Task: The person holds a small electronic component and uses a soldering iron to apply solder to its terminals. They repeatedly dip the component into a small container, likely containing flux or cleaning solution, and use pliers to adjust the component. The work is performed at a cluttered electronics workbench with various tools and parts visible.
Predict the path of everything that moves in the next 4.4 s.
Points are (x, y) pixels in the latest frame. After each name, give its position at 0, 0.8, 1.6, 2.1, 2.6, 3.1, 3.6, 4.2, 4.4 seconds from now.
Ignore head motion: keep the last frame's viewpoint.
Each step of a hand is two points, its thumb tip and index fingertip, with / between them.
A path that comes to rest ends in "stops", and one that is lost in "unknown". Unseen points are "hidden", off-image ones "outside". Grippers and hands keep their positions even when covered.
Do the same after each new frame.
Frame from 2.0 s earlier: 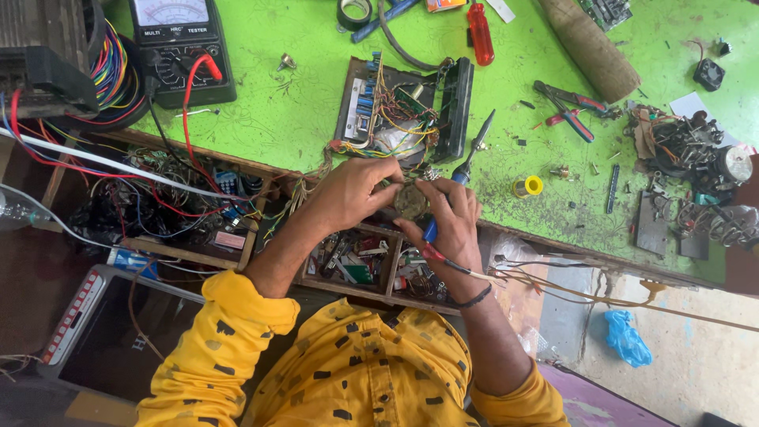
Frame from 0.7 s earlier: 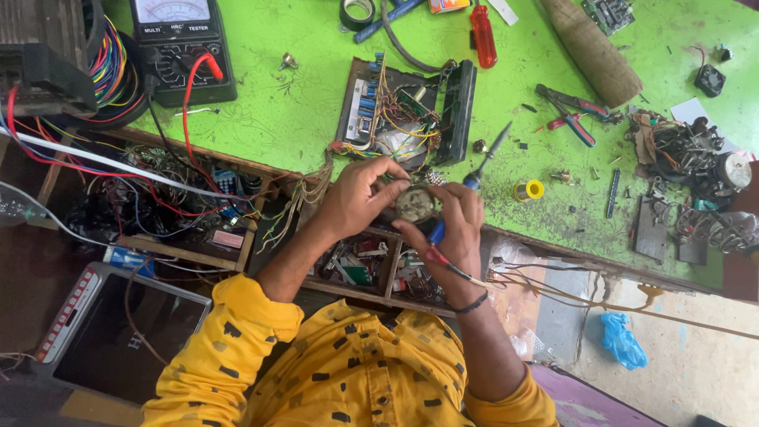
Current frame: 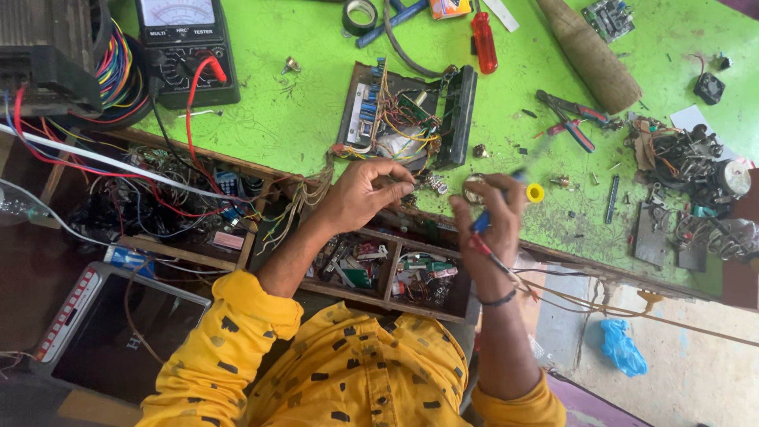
blue soldering iron: (514, 183) (472, 174) (700, 307) outside (740, 259) stops
red and grey handled pliers: (568, 113) (568, 113) (568, 113) (568, 113) (568, 113) (568, 113) (568, 113) (585, 93) (649, 118)
left hand: (412, 189)/(411, 186) (412, 193)/(415, 189) (407, 187)/(408, 178) (395, 192)/(392, 193) (404, 190)/(399, 189) (404, 189)/(399, 187) (403, 186)/(401, 184) (414, 183)/(414, 177) (412, 183)/(412, 179)
right hand: (448, 200)/(466, 183) (423, 200)/(426, 190) (710, 332)/(719, 327) outside (607, 267)/(594, 265) (563, 244)/(540, 250) (572, 132)/(612, 97) (567, 70)/(598, 61) (615, 99)/(629, 100)

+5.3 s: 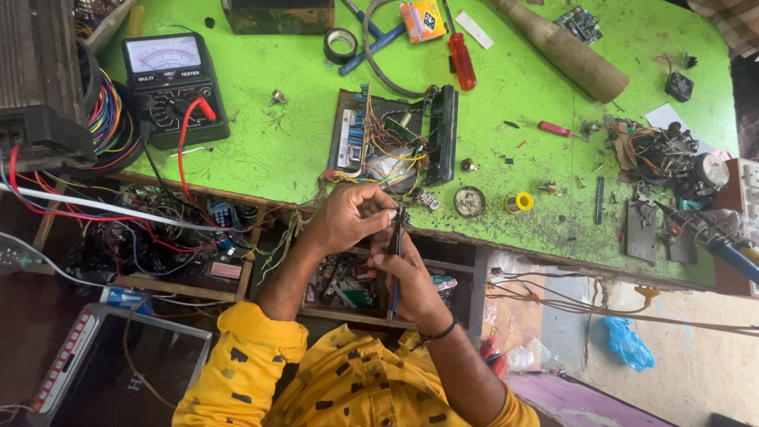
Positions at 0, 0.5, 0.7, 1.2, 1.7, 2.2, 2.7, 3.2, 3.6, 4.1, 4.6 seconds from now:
red and grey handled pliers: (397, 249) (398, 250) (398, 250) (400, 248) (402, 249) (415, 254) (408, 277) (401, 256) stops
left hand: (395, 214)/(393, 208) (396, 217)/(395, 210) (395, 218)/(394, 211) (396, 218)/(393, 212) (399, 219)/(394, 212) (397, 222)/(393, 221) (394, 229)/(393, 227) (392, 223)/(381, 224) stops
right hand: (379, 258)/(378, 236) (382, 254)/(378, 233) (383, 254)/(378, 234) (387, 259)/(379, 239) (388, 255)/(391, 249) (399, 265)/(402, 254) (404, 294)/(383, 271) (388, 275)/(383, 233) (387, 276)/(382, 227) (394, 272)/(385, 230) (391, 271)/(381, 230)

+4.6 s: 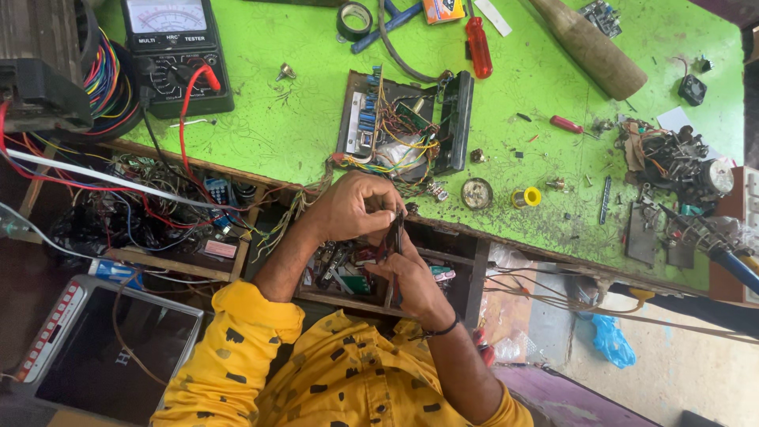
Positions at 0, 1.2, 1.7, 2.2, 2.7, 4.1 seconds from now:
right hand: (388, 260)/(380, 218) (383, 256)/(369, 231) (388, 256)/(377, 225) (387, 258)/(375, 237) (388, 261)/(378, 225) (387, 254)/(377, 228)

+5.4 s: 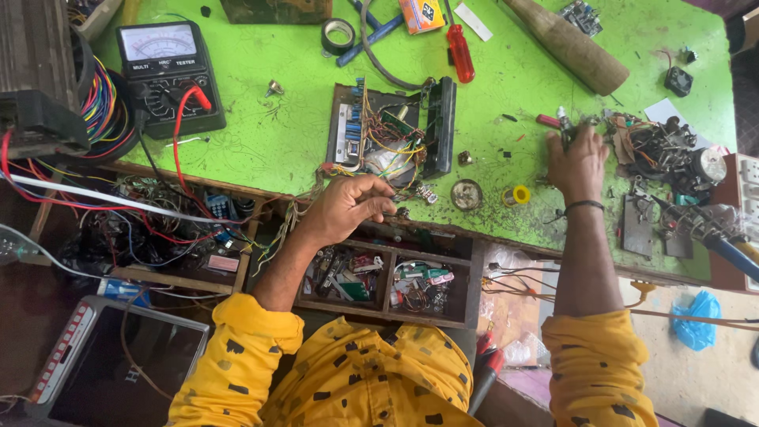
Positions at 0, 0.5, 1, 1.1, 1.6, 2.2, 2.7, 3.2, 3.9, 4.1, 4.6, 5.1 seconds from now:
small round flux tin: (466, 195) (466, 195) (466, 195) (466, 195) (466, 195) (473, 192) (479, 190) (415, 213) (476, 189) stops
small metal potentiometer: (426, 193) (426, 193) (426, 193) (426, 193) (426, 193) (426, 193) (426, 193) (426, 193) (426, 193) (428, 193) (404, 198) (391, 199)
left hand: (393, 203)/(394, 197) (390, 207)/(390, 206) (391, 210)/(391, 208) (390, 209)/(391, 207) (392, 209)/(390, 205) (393, 209)/(392, 207) (393, 210)/(393, 206) (394, 208)/(393, 199) (394, 205)/(391, 200) (394, 205)/(392, 200) (386, 203)/(388, 204) (380, 203)/(380, 203)
right hand: (548, 123)/(576, 120) (428, 206)/(428, 189) (404, 204)/(407, 197) (410, 202)/(411, 192) (405, 206)/(405, 206) (442, 200)/(449, 190) (454, 206)/(490, 180) (413, 231)/(439, 190) (434, 216)/(447, 202) (433, 204)/(442, 194) (414, 206)/(417, 198) (401, 204)/(404, 197)

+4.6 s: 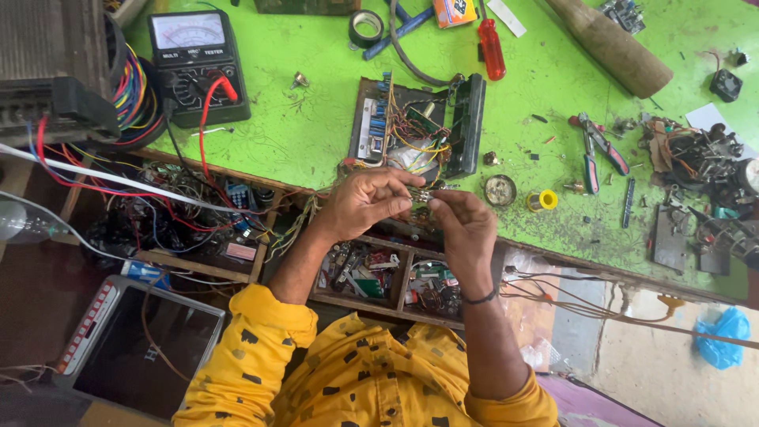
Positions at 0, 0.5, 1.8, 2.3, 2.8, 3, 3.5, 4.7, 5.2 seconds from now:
small metal potentiometer: (423, 196) (411, 197) stops
thin wire lead: (413, 197) (404, 197) (397, 195) stops
left hand: (405, 201)/(407, 201) (398, 201)/(399, 200) (393, 197)/(390, 195) (394, 199)/(391, 198) stops
right hand: (434, 204)/(437, 196) (421, 202)/(423, 195) (417, 200)/(420, 193) (420, 200)/(422, 193) (494, 218)/(500, 211) (562, 228)/(576, 217) (522, 197)/(545, 187) (526, 230)/(542, 198) outside

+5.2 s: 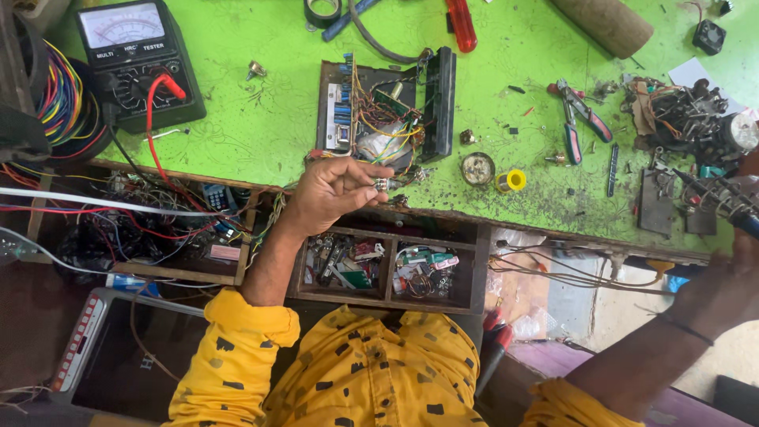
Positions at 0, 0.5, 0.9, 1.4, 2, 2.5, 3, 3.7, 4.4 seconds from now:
blue soldering iron: (741, 218) (705, 247) (669, 275) (583, 258) (577, 256) (578, 255) (575, 256) (497, 252) (478, 245)

